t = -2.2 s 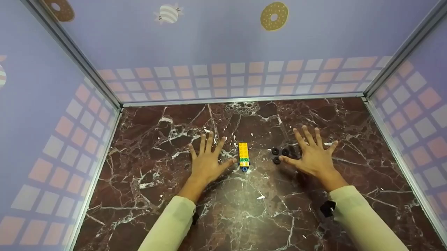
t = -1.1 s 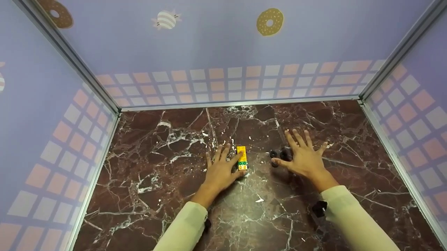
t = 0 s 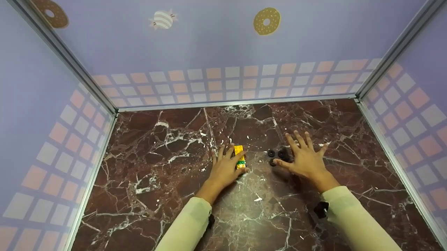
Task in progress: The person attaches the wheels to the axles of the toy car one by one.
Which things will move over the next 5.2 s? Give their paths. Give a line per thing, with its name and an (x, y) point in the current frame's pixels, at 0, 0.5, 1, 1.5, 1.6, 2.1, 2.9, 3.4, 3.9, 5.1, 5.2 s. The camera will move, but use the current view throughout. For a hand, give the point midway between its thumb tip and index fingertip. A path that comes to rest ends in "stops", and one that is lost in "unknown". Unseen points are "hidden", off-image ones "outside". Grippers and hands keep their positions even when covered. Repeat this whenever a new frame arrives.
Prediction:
left hand: (244, 157) (244, 158) (245, 157) (246, 158) (246, 159) (247, 159) (247, 151) (243, 146) stops
right hand: (278, 143) (279, 145) (280, 145) (281, 145) (281, 145) (281, 144) (276, 146) (272, 150) (269, 154) (269, 159) (269, 159)

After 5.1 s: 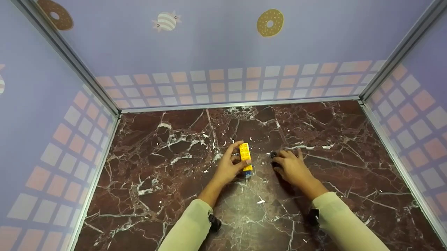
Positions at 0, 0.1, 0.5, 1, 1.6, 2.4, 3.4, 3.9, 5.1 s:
small black wheel: (275, 164) (275, 164) (275, 163) (273, 160) (269, 154) (262, 150) (257, 149) stops
right hand: (271, 161) (271, 161) (272, 160) (269, 157) (264, 151) (256, 149) (252, 147) stops

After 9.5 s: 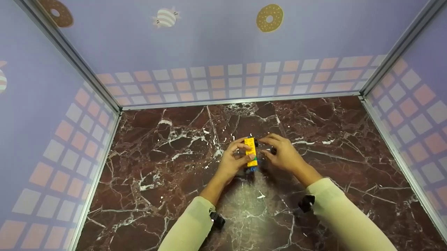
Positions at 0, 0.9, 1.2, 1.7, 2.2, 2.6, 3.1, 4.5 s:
small black wheel: hidden (287, 158) (287, 158) (288, 160) (287, 160) (281, 157) (273, 155) (262, 157)
right hand: (257, 144) (278, 153) (282, 156) (284, 158) (282, 158) (277, 155) (269, 153) (258, 156)

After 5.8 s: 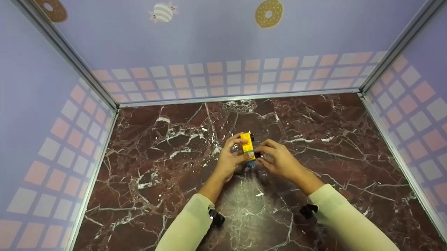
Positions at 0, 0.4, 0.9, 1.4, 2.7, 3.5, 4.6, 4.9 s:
left hand: (247, 145) (247, 145) (247, 145) (248, 146) (246, 140) (247, 139) (244, 138) (242, 136)
right hand: (253, 152) (253, 153) (253, 153) (253, 153) (256, 148) (250, 131) (256, 131) (258, 134)

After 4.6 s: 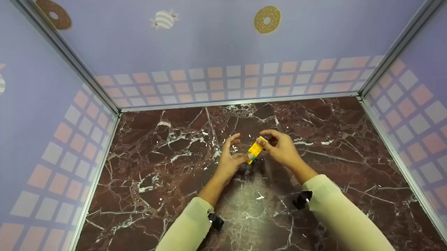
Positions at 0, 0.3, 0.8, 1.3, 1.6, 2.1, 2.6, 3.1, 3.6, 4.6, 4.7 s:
yellow toy brick car: (256, 151) (254, 150) (254, 150) (253, 151) (252, 153) (251, 155) (251, 153) (251, 151) (249, 151) stops
small black wheel: hidden hidden (263, 157) (257, 162) (252, 165) (248, 166) (247, 164) (248, 162) (246, 162) (242, 162) (242, 162)
left hand: (244, 141) (242, 139) (239, 135) (238, 133) (239, 133) (243, 134) (246, 140) (248, 141) (246, 140) stops
right hand: (256, 135) (258, 137) (259, 145) (256, 151) (253, 155) (251, 159) (251, 158) (251, 155) (252, 155) (260, 151) (259, 151)

